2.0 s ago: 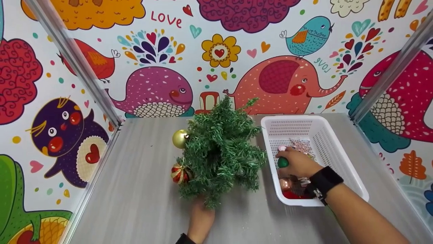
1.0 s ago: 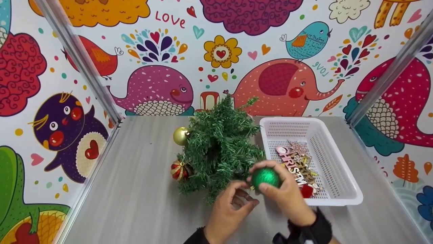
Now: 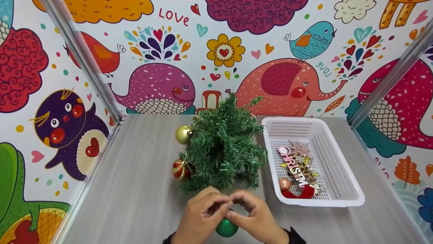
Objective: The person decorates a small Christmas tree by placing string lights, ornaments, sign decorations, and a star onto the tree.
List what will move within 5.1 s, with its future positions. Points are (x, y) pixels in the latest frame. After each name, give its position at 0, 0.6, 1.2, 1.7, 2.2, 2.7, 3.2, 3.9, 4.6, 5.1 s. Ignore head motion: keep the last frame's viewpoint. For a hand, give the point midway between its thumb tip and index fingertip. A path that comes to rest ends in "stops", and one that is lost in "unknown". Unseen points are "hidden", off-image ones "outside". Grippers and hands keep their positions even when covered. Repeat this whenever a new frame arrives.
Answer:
green glitter ball ornament: (227, 226) (230, 204) (228, 204) (228, 202) (231, 196) stops
rose-gold teardrop ornament: (286, 183) (286, 183) (286, 183) (286, 183) (286, 183) (286, 183) hidden hidden (295, 161) (275, 207)
left hand: (231, 206) (225, 189) (222, 186) (223, 185) (223, 189) (219, 195) (218, 201) (217, 200) (232, 201) (251, 202)
right hand: (226, 210) (230, 191) (228, 190) (227, 190) (241, 187) (278, 175) (280, 187) (279, 185) (281, 165) (265, 213)

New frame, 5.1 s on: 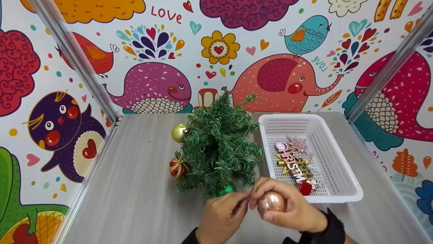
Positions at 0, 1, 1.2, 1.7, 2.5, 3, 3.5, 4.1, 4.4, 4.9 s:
rose-gold teardrop ornament: (271, 204) (251, 203) (253, 199) (248, 170) (243, 173) (240, 171) stops
left hand: (248, 199) (249, 187) (247, 180) (246, 148) (242, 148) (242, 151) (223, 178) (214, 188) stops
right hand: (261, 210) (250, 192) (253, 178) (249, 149) (243, 152) (247, 155) (291, 142) (295, 163) (300, 165) (297, 145)

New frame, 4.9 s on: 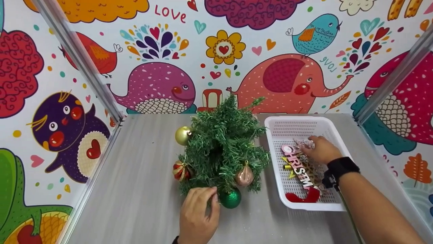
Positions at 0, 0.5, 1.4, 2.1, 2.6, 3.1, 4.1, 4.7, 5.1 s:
pink glitter star ornament: (304, 145) (304, 145) (305, 143) (313, 137) (324, 145) (244, 215) (241, 214) (220, 206) (218, 189)
left hand: (216, 195) (216, 196) (219, 195) (217, 196) (221, 200) (235, 203) (232, 201) (226, 177) (219, 148)
right hand: (304, 148) (297, 147) (297, 146) (310, 133) (313, 139) (239, 222) (245, 188) (229, 176) (229, 150)

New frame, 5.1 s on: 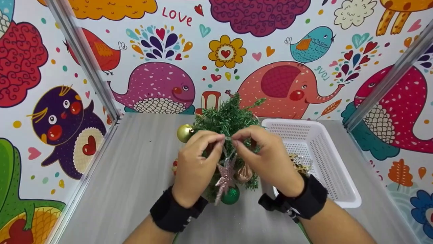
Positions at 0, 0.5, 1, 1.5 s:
pink glitter star ornament: (225, 178) (224, 172) (222, 172) (221, 170)
left hand: (224, 143) (221, 136) (221, 140) (187, 179)
right hand: (233, 146) (229, 137) (228, 144) (272, 173)

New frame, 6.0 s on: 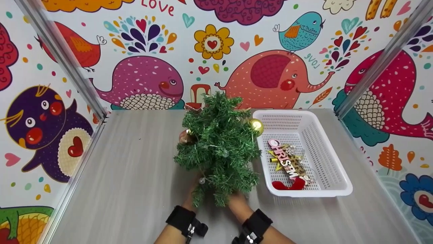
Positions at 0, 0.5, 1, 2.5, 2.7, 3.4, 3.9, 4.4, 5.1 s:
Merry Christmas sign: (288, 163) (288, 163) (288, 163) (290, 132) (293, 120) (232, 213) (223, 221) (222, 226) (235, 201)

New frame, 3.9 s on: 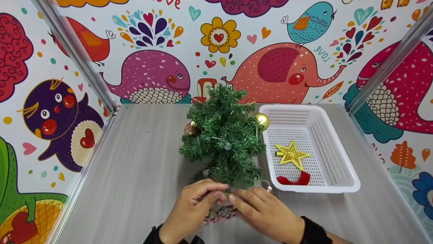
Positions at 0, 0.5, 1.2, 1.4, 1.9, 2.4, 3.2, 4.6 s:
Merry Christmas sign: (225, 212) (224, 217) (237, 193) (240, 190) (237, 184) (234, 190) stops
left hand: (223, 194) (226, 200) (222, 184) (223, 167) (219, 155) (215, 158) (214, 159) (179, 176)
right hand: (234, 209) (245, 200) (260, 172) (258, 153) (252, 139) (252, 151) (249, 155) (289, 179)

